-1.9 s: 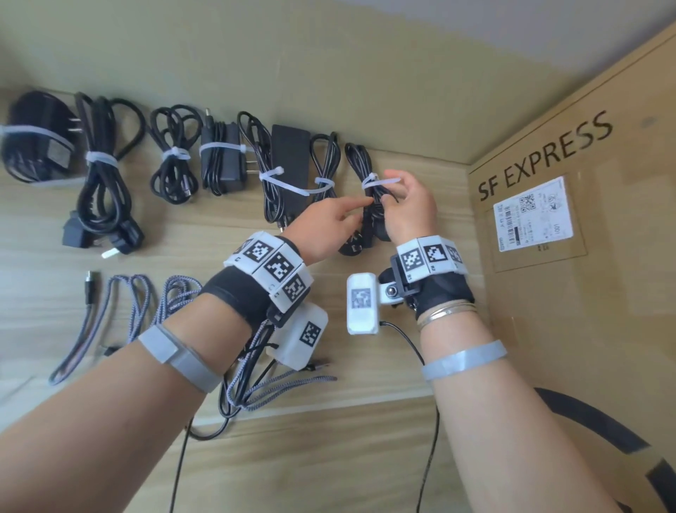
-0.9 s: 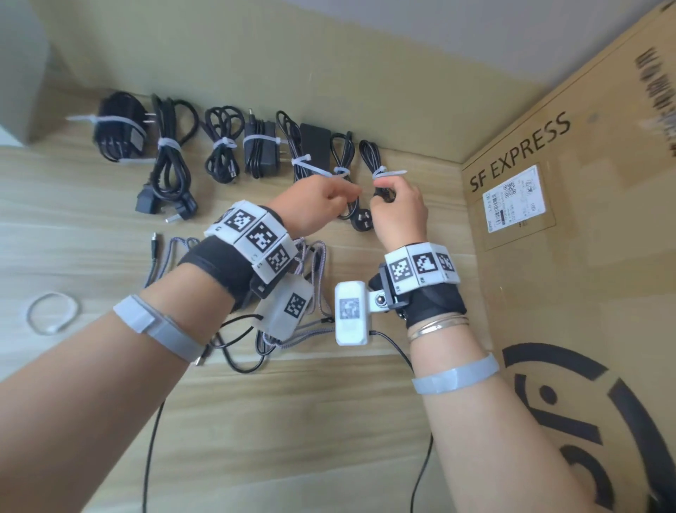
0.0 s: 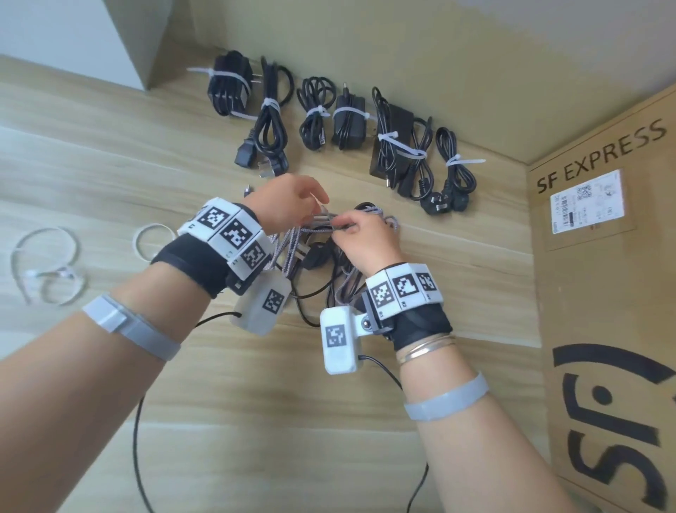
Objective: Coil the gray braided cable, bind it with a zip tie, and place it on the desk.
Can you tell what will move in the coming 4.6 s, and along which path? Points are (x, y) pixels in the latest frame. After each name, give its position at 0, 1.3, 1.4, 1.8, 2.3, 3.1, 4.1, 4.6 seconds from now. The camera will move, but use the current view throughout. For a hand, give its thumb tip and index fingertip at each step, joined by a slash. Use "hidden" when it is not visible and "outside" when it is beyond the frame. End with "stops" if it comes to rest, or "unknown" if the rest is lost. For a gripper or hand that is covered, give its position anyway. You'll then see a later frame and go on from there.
gray braided cable: (322, 235) (313, 231) (312, 231) (303, 225) (300, 221) (293, 206) (309, 213) (319, 209)
left hand: (307, 200)/(326, 204) (249, 214)/(238, 196) (251, 211)/(241, 202) (276, 186)/(279, 184) (323, 188)/(307, 186) (307, 173)/(281, 178) (325, 209)/(318, 202) (321, 194)/(323, 197)
right hand: (336, 231)/(325, 220) (313, 236)/(338, 223) (313, 236)/(336, 223) (321, 209)/(322, 204) (310, 195)/(303, 194) (303, 206)/(300, 197) (338, 177)/(331, 184) (333, 198)/(324, 198)

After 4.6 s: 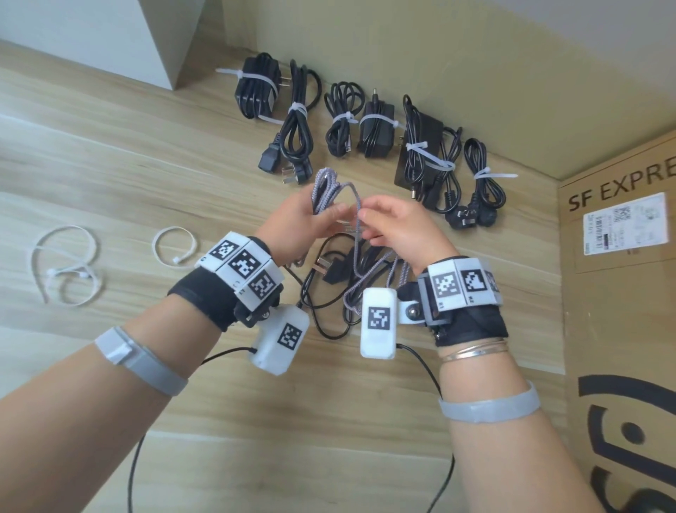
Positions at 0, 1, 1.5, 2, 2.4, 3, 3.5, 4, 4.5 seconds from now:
gray braided cable: (340, 217) (358, 220) (367, 218) (370, 221) (367, 222) (378, 229) (380, 229) (363, 227) (362, 224)
left hand: (347, 205)/(350, 209) (378, 227)/(355, 232) (355, 234)/(365, 237) (356, 224)/(365, 210) (369, 214)/(363, 213) (375, 236)/(376, 222) (391, 243)/(389, 221) (378, 212)/(381, 209) (379, 230)/(371, 201)
right hand: (359, 209)/(350, 209) (379, 227)/(376, 219) (410, 213)/(396, 203) (423, 222)/(392, 226) (411, 235)/(409, 243) (427, 229)/(407, 232) (426, 235)/(413, 242) (427, 251)/(408, 255) (411, 233)/(391, 237)

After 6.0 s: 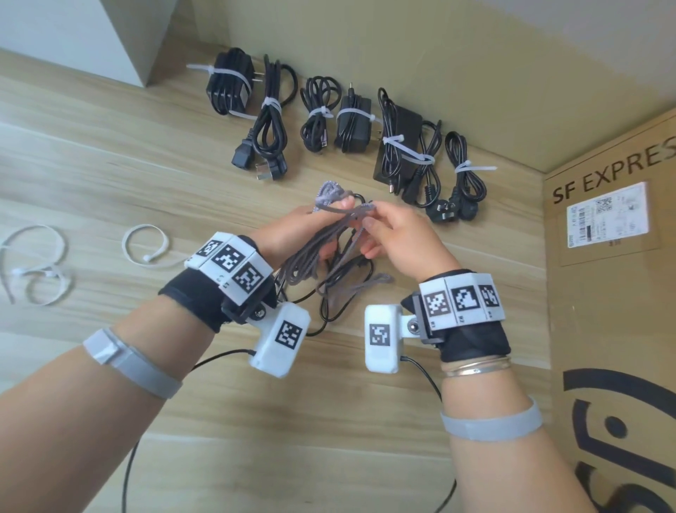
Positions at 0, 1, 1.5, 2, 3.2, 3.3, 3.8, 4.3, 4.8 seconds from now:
gray braided cable: (327, 233) (334, 229) (323, 223) (325, 221) (228, 206) (207, 205) (130, 212) (143, 217) (197, 221)
white zip tie: (146, 244) (146, 244) (146, 244) (146, 244) (146, 244) (146, 244) (173, 258) (211, 213) (243, 243)
left hand: (358, 200)/(349, 249) (344, 248)/(351, 238) (338, 230)/(333, 225) (351, 214)/(356, 215) (257, 207)/(236, 228) (233, 203)/(213, 226) (162, 207)/(141, 232) (176, 197)/(155, 223) (231, 209)/(219, 222)
right hand: (365, 217)/(352, 224) (349, 225)/(361, 212) (355, 284)/(335, 256) (350, 277)/(342, 262) (254, 200)/(262, 172) (240, 207)/(236, 188) (177, 245)/(158, 242) (215, 211)/(217, 230) (263, 210)/(257, 232)

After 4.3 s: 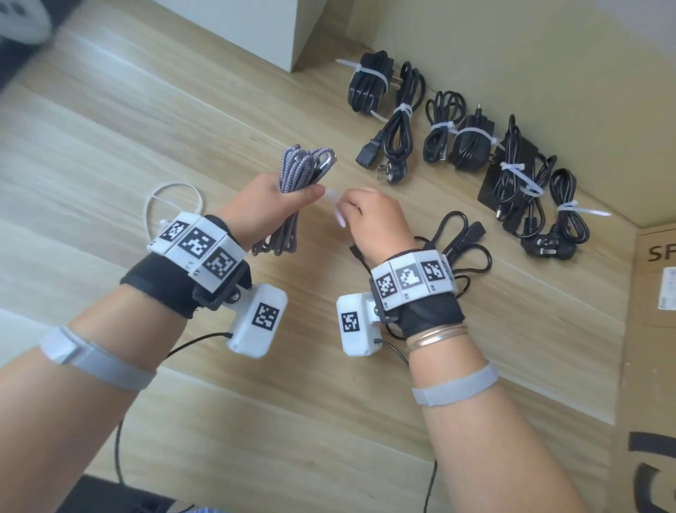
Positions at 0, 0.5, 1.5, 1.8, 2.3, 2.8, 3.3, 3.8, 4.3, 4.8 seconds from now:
gray braided cable: (293, 198) (336, 210) (353, 230) (349, 231) (348, 229) (348, 230) (347, 227) (352, 230) (354, 233) (363, 216)
white zip tie: (335, 204) (357, 238) (370, 203) (368, 206) (363, 204) (366, 204) (365, 214) (357, 215) (357, 212) (372, 203)
left hand: (324, 184)/(302, 206) (368, 206)/(354, 216) (332, 199)/(363, 138) (340, 194)/(357, 142) (355, 193)/(347, 211) (346, 207)/(364, 198) (359, 221)/(356, 215) (362, 218)/(355, 217) (363, 225)/(353, 219) (373, 206)/(365, 202)
right hand: (341, 203)/(337, 221) (381, 211)/(377, 231) (375, 210)/(379, 218) (373, 206)/(374, 218) (372, 207)/(370, 214) (367, 205)/(377, 214) (403, 206)/(405, 233) (359, 206)/(374, 234) (363, 208)/(387, 237) (386, 197)/(386, 209)

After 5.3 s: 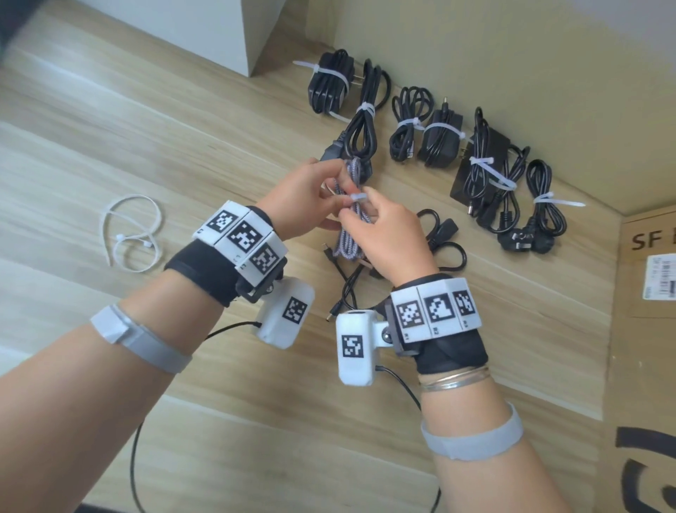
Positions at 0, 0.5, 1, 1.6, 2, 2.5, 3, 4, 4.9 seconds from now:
gray braided cable: (351, 209) (371, 213) (374, 215) (370, 222) (369, 227) (366, 222) (363, 224) (378, 222) (488, 231)
white zip tie: (356, 198) (371, 210) (376, 212) (374, 218) (371, 223) (370, 218) (365, 221) (384, 224) (495, 234)
left hand: (348, 191)/(349, 195) (316, 212)/(342, 212) (350, 215)/(364, 221) (360, 207)/(357, 216) (358, 210)/(354, 218) (366, 209)/(355, 183) (351, 205)/(352, 223) (378, 217)/(357, 223) (488, 227)/(478, 235)
right hand: (345, 209)/(353, 192) (368, 222)/(360, 213) (366, 224)/(359, 214) (365, 234)/(357, 225) (364, 237)/(357, 226) (358, 233)/(353, 216) (357, 238)/(352, 212) (365, 231)/(369, 202) (468, 236)/(479, 226)

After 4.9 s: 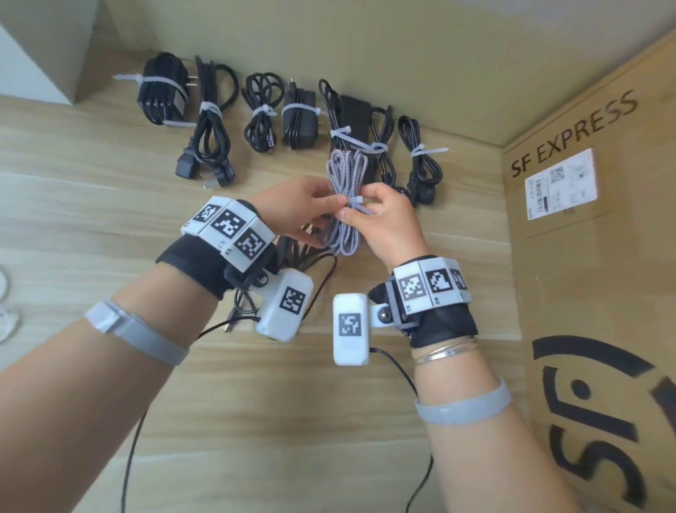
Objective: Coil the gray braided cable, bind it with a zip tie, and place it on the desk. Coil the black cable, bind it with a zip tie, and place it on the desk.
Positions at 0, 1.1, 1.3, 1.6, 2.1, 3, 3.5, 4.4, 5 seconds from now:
gray braided cable: (346, 201) (460, 147) (454, 146) (449, 155) (455, 157) (439, 164) stops
white zip tie: (355, 202) (467, 148) (463, 148) (458, 160) (460, 155) (440, 162) stops
black power cord with plug: (303, 256) (303, 256) (303, 256) (303, 256) (303, 256) (303, 256) (273, 248) (200, 203) (191, 211)
left hand: (347, 197)/(347, 206) (463, 161)/(469, 156) (460, 159)/(467, 154) (455, 158)/(466, 156) (441, 151)/(456, 152) (283, 199)/(301, 196) (256, 234)/(272, 230) (239, 181)/(237, 197) (244, 206)/(246, 205)
right hand: (334, 210)/(347, 197) (465, 162)/(485, 148) (458, 166)/(471, 158) (450, 165)/(459, 168) (464, 168)/(461, 161) (299, 224)/(290, 220) (257, 241)/(290, 229) (261, 223)/(260, 226) (267, 176)/(265, 182)

